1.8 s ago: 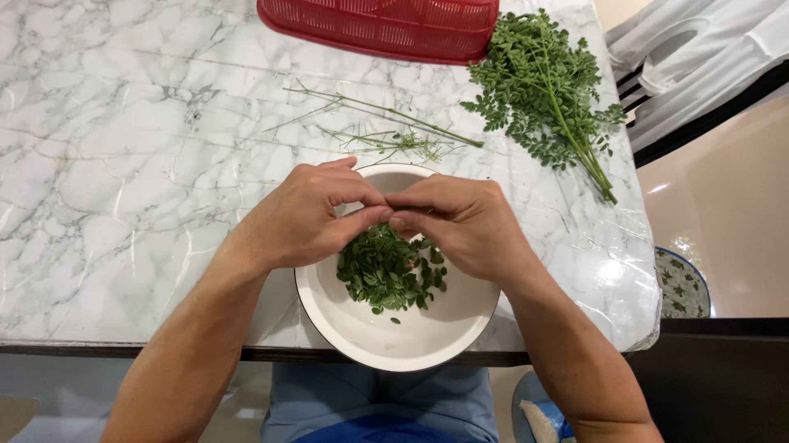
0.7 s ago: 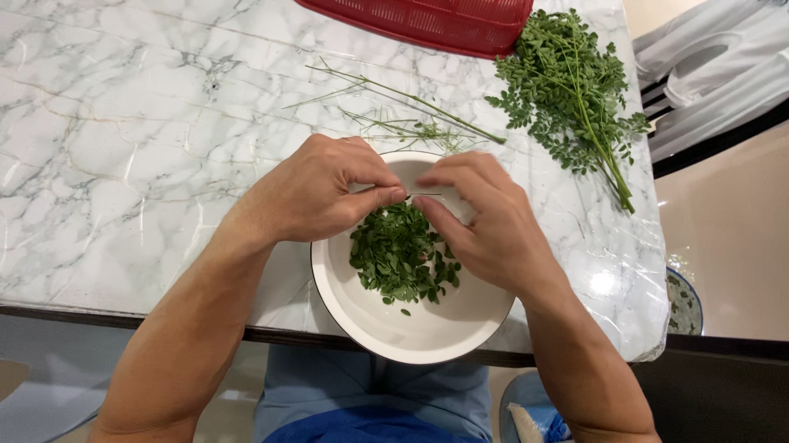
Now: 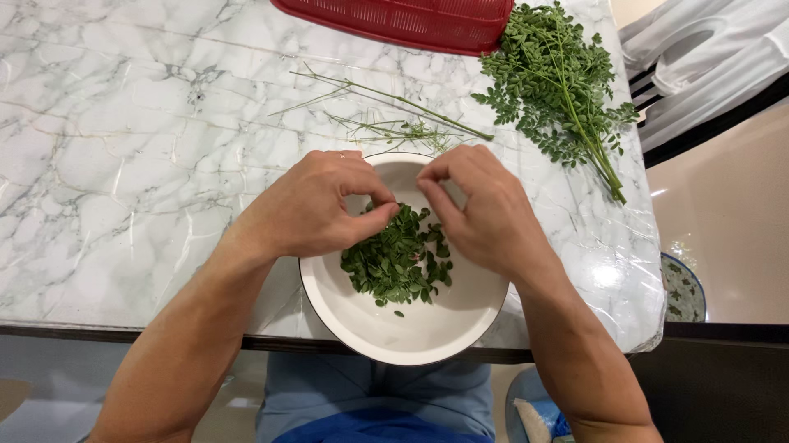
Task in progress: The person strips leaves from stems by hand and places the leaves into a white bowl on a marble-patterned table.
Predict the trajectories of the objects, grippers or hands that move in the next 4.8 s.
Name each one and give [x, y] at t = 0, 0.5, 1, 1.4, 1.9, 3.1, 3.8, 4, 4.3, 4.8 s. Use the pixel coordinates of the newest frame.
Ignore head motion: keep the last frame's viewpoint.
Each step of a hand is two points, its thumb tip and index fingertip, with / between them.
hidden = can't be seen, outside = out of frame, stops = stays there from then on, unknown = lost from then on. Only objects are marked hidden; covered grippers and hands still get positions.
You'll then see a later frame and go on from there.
left hand: [388, 213]/[388, 212] [370, 207]/[390, 206] [376, 204]/[393, 203] [389, 216]/[391, 211] [392, 214]/[397, 205] [402, 216]/[406, 201] [340, 114]/[339, 120] [351, 125]/[338, 95] [387, 226]/[387, 207] [389, 205]/[385, 207]
right hand: [423, 185]/[426, 182] [434, 154]/[428, 138] [423, 219]/[428, 215] [424, 221]/[430, 214] [420, 212]/[420, 202] [427, 208]/[430, 202] [413, 236]/[401, 214] [412, 232]/[407, 222] [416, 227]/[417, 216] [401, 226]/[397, 193]

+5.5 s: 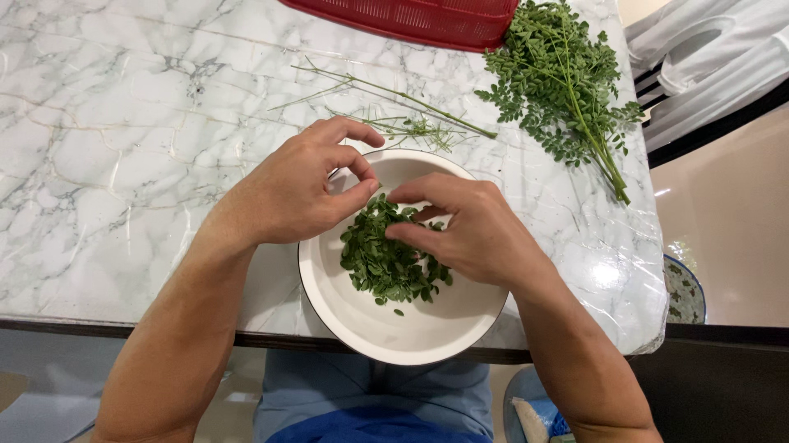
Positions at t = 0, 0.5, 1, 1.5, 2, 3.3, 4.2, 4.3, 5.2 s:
small leafy sprig: [382, 197] [396, 197] [401, 201] [401, 200] hidden hidden hidden hidden hidden
left hand: [373, 187]/[365, 189] [382, 200]/[374, 200] [387, 209]/[392, 197] [395, 209]/[392, 196] [370, 168]/[361, 169] [386, 203]/[384, 203] [387, 197]/[379, 198] [380, 191]/[372, 192] [385, 201]/[381, 199]
right hand: [396, 228]/[396, 201] [408, 199]/[410, 194] [413, 201]/[406, 200] [410, 200]/[405, 198] [408, 214]/[414, 204] [415, 221]/[414, 188] [416, 202]/[413, 194] [421, 200]/[418, 191] [424, 189]/[427, 185]

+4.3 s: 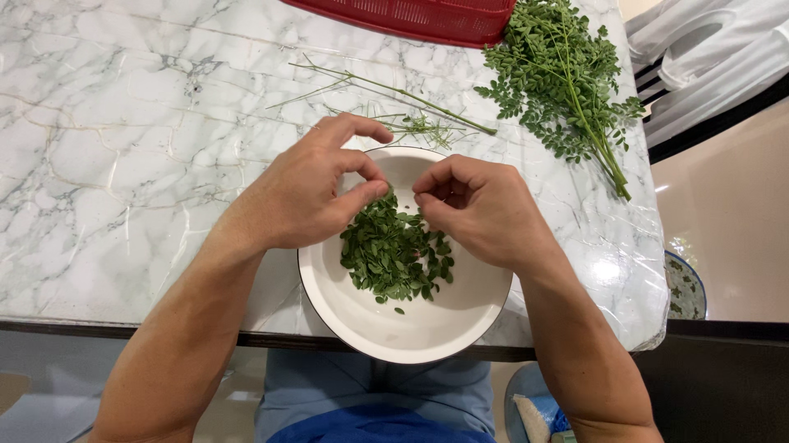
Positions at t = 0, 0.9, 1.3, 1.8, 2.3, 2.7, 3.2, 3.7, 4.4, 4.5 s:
small leafy sprig: [392, 192] [409, 190] hidden hidden hidden hidden hidden hidden hidden hidden
left hand: [379, 192]/[371, 193] [385, 202]/[381, 200] [391, 203]/[381, 205] [378, 197]/[389, 193] [384, 199]/[391, 190] [370, 192]/[382, 187] [370, 181]/[382, 175] [379, 183]/[382, 180] [368, 198]/[375, 192] [368, 210]/[371, 199]
right hand: [421, 200]/[418, 192] [423, 190]/[427, 186] [422, 188]/[424, 184] [461, 120]/[460, 110] [433, 223]/[427, 210] [407, 220]/[395, 203] [415, 234]/[397, 217] [416, 248]/[411, 235] [402, 229]/[409, 221] [404, 227]/[409, 220]

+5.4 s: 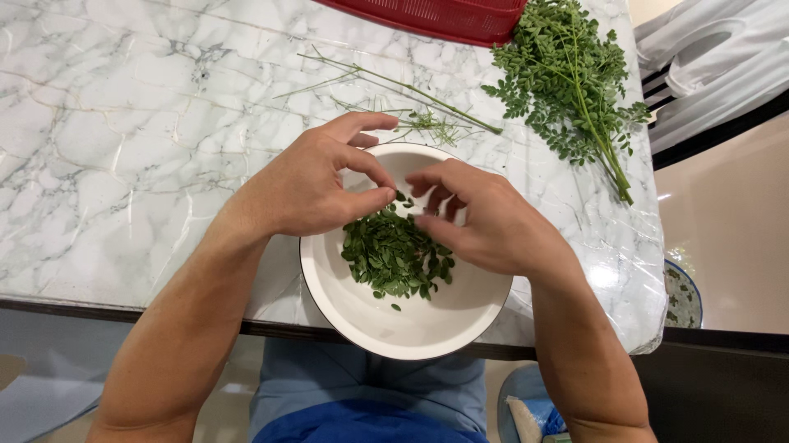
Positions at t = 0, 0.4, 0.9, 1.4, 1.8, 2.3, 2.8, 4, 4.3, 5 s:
small leafy sprig: [403, 198] [408, 187] [408, 189] [394, 180] [399, 179] [395, 174] [404, 189] hidden hidden hidden
left hand: [383, 197]/[390, 192] [386, 197]/[396, 184] [397, 192]/[390, 194] [386, 182]/[379, 184] [390, 180]/[383, 183] [386, 177]/[380, 180] [394, 194]/[389, 193] [386, 189]/[393, 179] stops
right hand: [420, 220]/[413, 189] [424, 194]/[415, 181] [408, 202]/[400, 180] [425, 188]/[422, 181] [413, 196]/[418, 178] [415, 204]/[433, 191] [416, 193]/[424, 184] [406, 252]/[400, 218] [427, 230]/[406, 213] [425, 232]/[396, 218]

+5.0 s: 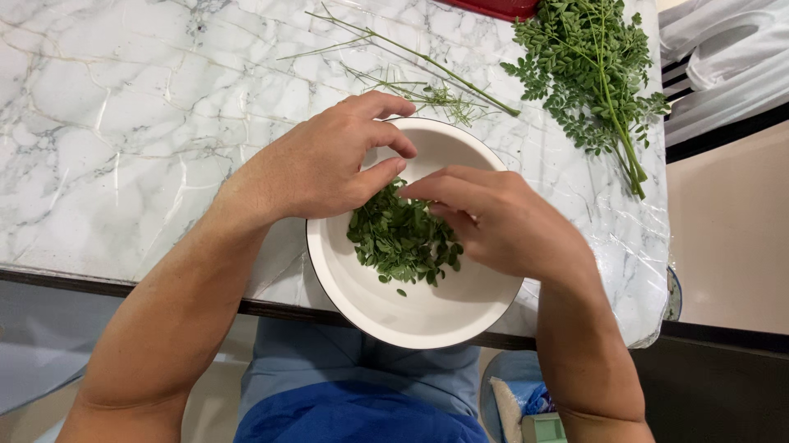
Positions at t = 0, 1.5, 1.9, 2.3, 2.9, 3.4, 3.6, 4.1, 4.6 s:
right hand: [441, 214]/[412, 197] [428, 227]/[426, 211] [413, 233]/[407, 217] [434, 225]/[434, 216] [423, 234]/[407, 209] [427, 219]/[411, 199] [428, 234]/[410, 202] [432, 221]/[416, 203] [436, 194]/[429, 179]

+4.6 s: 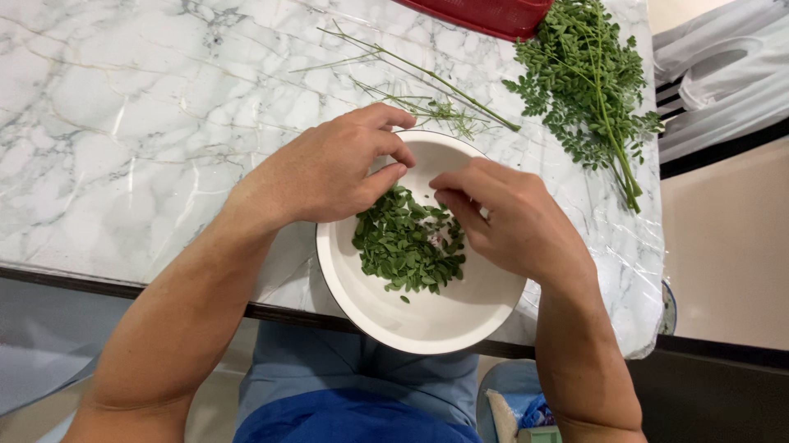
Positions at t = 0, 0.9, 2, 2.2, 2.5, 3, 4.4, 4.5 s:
right hand: [442, 201]/[436, 187] [460, 206]/[442, 184] [437, 211]/[426, 191] [424, 229]/[416, 202] [434, 218]/[415, 198] [424, 270]/[407, 225] [434, 239]/[410, 225] [450, 227]/[421, 216]

